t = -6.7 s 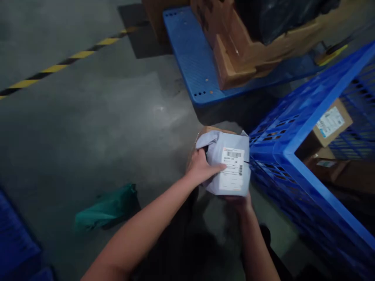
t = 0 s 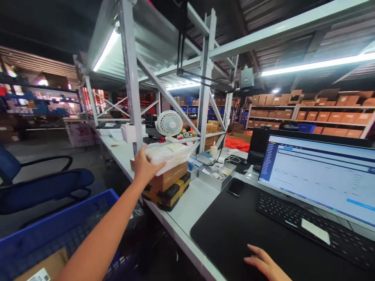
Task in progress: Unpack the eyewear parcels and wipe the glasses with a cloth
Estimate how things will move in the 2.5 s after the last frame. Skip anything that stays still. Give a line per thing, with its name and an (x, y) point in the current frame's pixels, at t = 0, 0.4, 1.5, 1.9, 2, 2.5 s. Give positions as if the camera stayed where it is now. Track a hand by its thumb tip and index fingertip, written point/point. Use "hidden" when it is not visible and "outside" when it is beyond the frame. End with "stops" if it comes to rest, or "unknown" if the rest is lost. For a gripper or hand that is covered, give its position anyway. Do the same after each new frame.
white plastic-wrapped parcel: (170, 155) (256, 192) hidden hidden hidden (272, 227)
left hand: (166, 162)/(147, 145) (246, 211)/(224, 178) unknown

